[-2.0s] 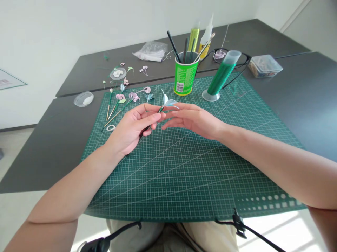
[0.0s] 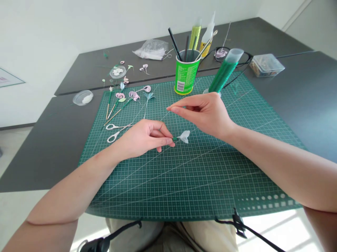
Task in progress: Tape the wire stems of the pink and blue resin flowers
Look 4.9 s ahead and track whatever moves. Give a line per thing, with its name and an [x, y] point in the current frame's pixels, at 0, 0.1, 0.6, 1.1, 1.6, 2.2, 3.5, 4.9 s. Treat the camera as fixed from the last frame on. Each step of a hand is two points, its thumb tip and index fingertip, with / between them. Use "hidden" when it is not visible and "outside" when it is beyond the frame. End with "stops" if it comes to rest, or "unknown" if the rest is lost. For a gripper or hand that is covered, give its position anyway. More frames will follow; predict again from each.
black stick with light blue leaf sprig: [175, 139] [175, 139] [176, 139] [175, 138] [175, 130] stops
left hand: [175, 143]/[171, 143] [174, 144]/[171, 144] [178, 146]/[171, 143] [177, 146]/[169, 141] [175, 136]/[169, 135] [173, 135]/[168, 133] [170, 130]/[173, 133] [173, 134]/[169, 133]

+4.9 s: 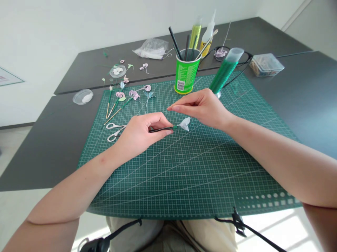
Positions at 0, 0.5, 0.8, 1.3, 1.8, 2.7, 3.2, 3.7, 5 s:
black stick with light blue leaf sprig: [174, 127] [174, 125] [172, 122] [159, 105] [164, 118] [170, 129] [171, 131] [172, 134] [175, 138]
left hand: [173, 133]/[169, 132] [171, 127]/[168, 130] [170, 123]/[166, 127] [157, 109]/[154, 112] [161, 120]/[160, 122] [167, 128]/[165, 134] [169, 129]/[165, 138] [172, 132]/[167, 141] [172, 138]/[171, 141]
right hand: [169, 109]/[167, 112] [169, 112]/[168, 115] [170, 121]/[172, 124] [172, 136]/[171, 141] [175, 140]/[168, 147] [180, 105]/[176, 112] [178, 108]/[173, 113] [176, 105]/[171, 112] [175, 105]/[168, 110]

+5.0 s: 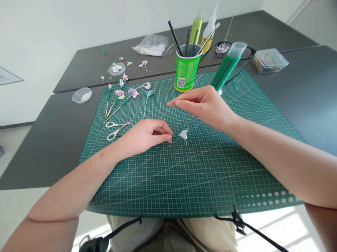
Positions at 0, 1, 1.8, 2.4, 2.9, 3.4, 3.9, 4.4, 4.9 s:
black stick with light blue leaf sprig: [175, 137] [175, 133] [175, 132] [175, 132] [176, 135] [171, 119] [160, 107] stops
left hand: [172, 137]/[171, 139] [174, 136]/[169, 137] [173, 135]/[167, 135] [174, 137]/[168, 137] [174, 139]/[167, 138] [169, 124]/[165, 123] [160, 112]/[159, 109] [156, 109]/[155, 109] [159, 110]/[157, 109]
right hand: [175, 103]/[167, 108] [176, 103]/[170, 108] [171, 107]/[171, 112] [174, 106]/[170, 111] [175, 112]/[168, 116] [171, 115]/[172, 120] [171, 114]/[168, 120] [184, 94]/[182, 96] [166, 113]/[156, 115]

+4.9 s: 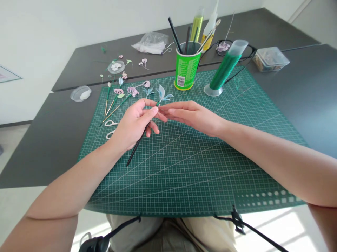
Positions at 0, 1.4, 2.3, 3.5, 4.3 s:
black stick with light blue leaf sprig: [157, 105] [177, 137] [175, 131] [173, 129] [173, 128]
left hand: [158, 108]/[157, 107] [173, 138]/[169, 142] [174, 137]/[168, 137] [174, 136]/[163, 131] [172, 132]/[168, 130]
right hand: [165, 112]/[156, 114] [167, 109]/[165, 113] [168, 110]/[169, 115] stops

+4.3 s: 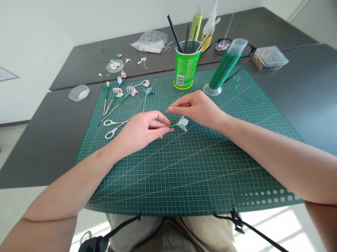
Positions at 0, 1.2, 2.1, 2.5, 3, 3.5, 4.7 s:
right hand: [165, 111]/[168, 114] [166, 112]/[168, 117] [166, 112]/[169, 117] [166, 112]/[168, 116] [166, 112]/[168, 118] [166, 112]/[168, 117] [165, 116]/[164, 120]

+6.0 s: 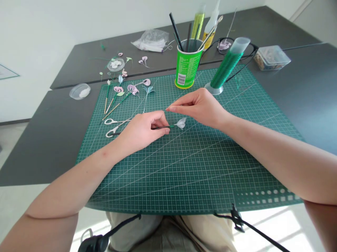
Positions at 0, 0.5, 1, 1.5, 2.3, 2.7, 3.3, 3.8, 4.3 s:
black stick with light blue leaf sprig: [172, 126] [172, 124] [172, 126] [173, 125] [171, 113] [167, 108] [168, 121] [176, 135] [177, 136]
left hand: [170, 131]/[165, 131] [169, 127]/[165, 130] [169, 129]/[165, 130] [169, 129]/[167, 126] [173, 122]/[166, 116] [167, 115]/[164, 111] [168, 126]/[165, 124] [173, 140]/[173, 142] [175, 140]/[171, 139]
right hand: [168, 110]/[167, 113] [167, 108]/[168, 111] [167, 112]/[168, 116] [169, 113]/[169, 117] [180, 100]/[174, 97] [172, 115]/[166, 110] [165, 108]/[171, 117] [167, 105]/[168, 112] [169, 106]/[168, 113]

